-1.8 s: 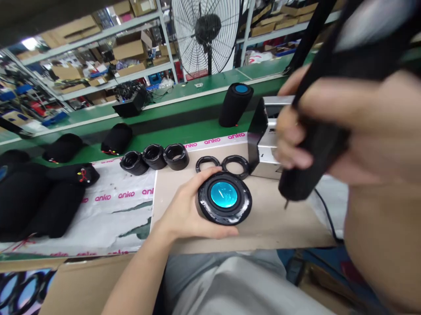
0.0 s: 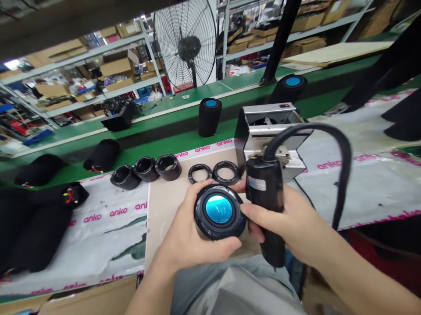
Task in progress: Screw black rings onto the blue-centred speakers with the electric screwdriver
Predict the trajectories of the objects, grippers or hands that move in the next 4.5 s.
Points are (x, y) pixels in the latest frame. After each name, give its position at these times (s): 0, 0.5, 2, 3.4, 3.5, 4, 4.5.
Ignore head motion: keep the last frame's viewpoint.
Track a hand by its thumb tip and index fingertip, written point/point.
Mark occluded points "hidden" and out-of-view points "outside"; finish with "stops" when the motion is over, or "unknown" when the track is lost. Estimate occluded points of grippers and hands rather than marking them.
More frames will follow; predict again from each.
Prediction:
black electric screwdriver: (266, 208) (249, 187) (247, 185) (220, 171) (222, 168) (236, 184) (238, 185)
black speaker with blue centre: (220, 213) (220, 215) (222, 222) (202, 216) (202, 216) (209, 208) (209, 208)
black plastic ring: (226, 171) (226, 171) (226, 171) hidden hidden (210, 205) (209, 206)
left hand: (243, 249)/(216, 184) (243, 259)/(218, 184) (203, 229)/(192, 181) (220, 237)/(192, 187) (221, 238)/(192, 187) (236, 234)/(197, 184) (238, 230)/(195, 182)
right hand: (232, 201)/(235, 190) (216, 190)/(223, 180) (220, 184)/(225, 179) (224, 182)/(213, 160) (221, 180)/(218, 156) (213, 229)/(213, 174) (223, 232)/(201, 171)

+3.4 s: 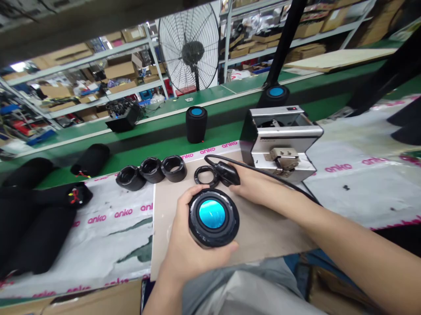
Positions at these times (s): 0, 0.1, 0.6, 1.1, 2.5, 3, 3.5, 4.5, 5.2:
black electric screwdriver: (226, 172) (229, 170) (249, 185) (251, 186) (244, 188) (236, 186) outside hidden outside
black speaker with blue centre: (213, 218) (212, 218) (220, 209) (221, 210) (219, 208) (218, 209) (242, 202) (256, 196) (265, 195)
black plastic ring: hidden hidden (222, 206) (222, 207) (221, 206) (219, 208) (242, 202) (256, 196) (265, 194)
left hand: (231, 239)/(203, 188) (232, 240)/(203, 188) (249, 236)/(207, 185) (251, 232)/(206, 183) (252, 240)/(207, 182) (258, 246)/(204, 177) (276, 231)/(228, 174) (291, 219)/(242, 170) (299, 217)/(255, 168)
right hand: (231, 184)/(219, 162) (228, 181)/(224, 157) (227, 231)/(224, 175) (239, 234)/(211, 172) (234, 225)/(213, 189) (235, 226)/(214, 186) unknown

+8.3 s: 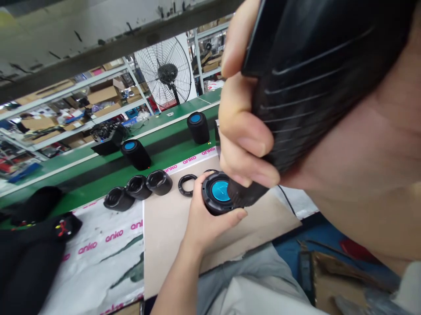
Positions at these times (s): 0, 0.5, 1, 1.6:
black electric screwdriver: hidden hidden (331, 59) (298, 82)
left hand: (251, 207)/(215, 175) (246, 206)/(216, 175) (247, 208)/(213, 174) (252, 219)/(212, 174)

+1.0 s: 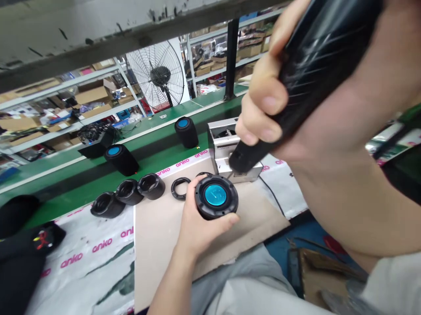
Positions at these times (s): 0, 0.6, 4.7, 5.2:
black electric screwdriver: (309, 74) (282, 92) hidden hidden
black speaker with blue centre: hidden hidden (101, 162) (142, 180)
left hand: (240, 212)/(206, 179) (245, 223)/(205, 178) (113, 171)/(83, 154) (158, 197)/(125, 167)

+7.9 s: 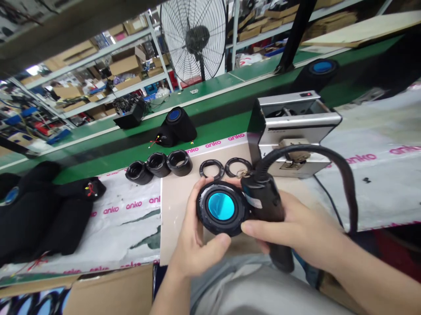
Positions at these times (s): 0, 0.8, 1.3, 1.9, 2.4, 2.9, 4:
black electric screwdriver: (268, 217) (275, 234) (273, 226) (275, 228) (264, 196) hidden (237, 174)
black speaker with blue centre: (222, 208) (225, 216) (225, 218) (226, 217) (194, 213) (197, 216) (208, 203)
black plastic ring: (211, 170) (211, 170) (211, 170) (211, 170) (211, 170) hidden (212, 193)
left hand: (231, 240)/(204, 182) (226, 253)/(201, 186) (221, 244)/(208, 186) (227, 246)/(201, 187) (219, 223)/(182, 189) (224, 245)/(185, 186) (236, 229)/(184, 167)
right hand: (236, 223)/(227, 190) (248, 239)/(232, 190) (243, 218)/(241, 198) (244, 210)/(234, 196) (220, 185)/(221, 174) unknown

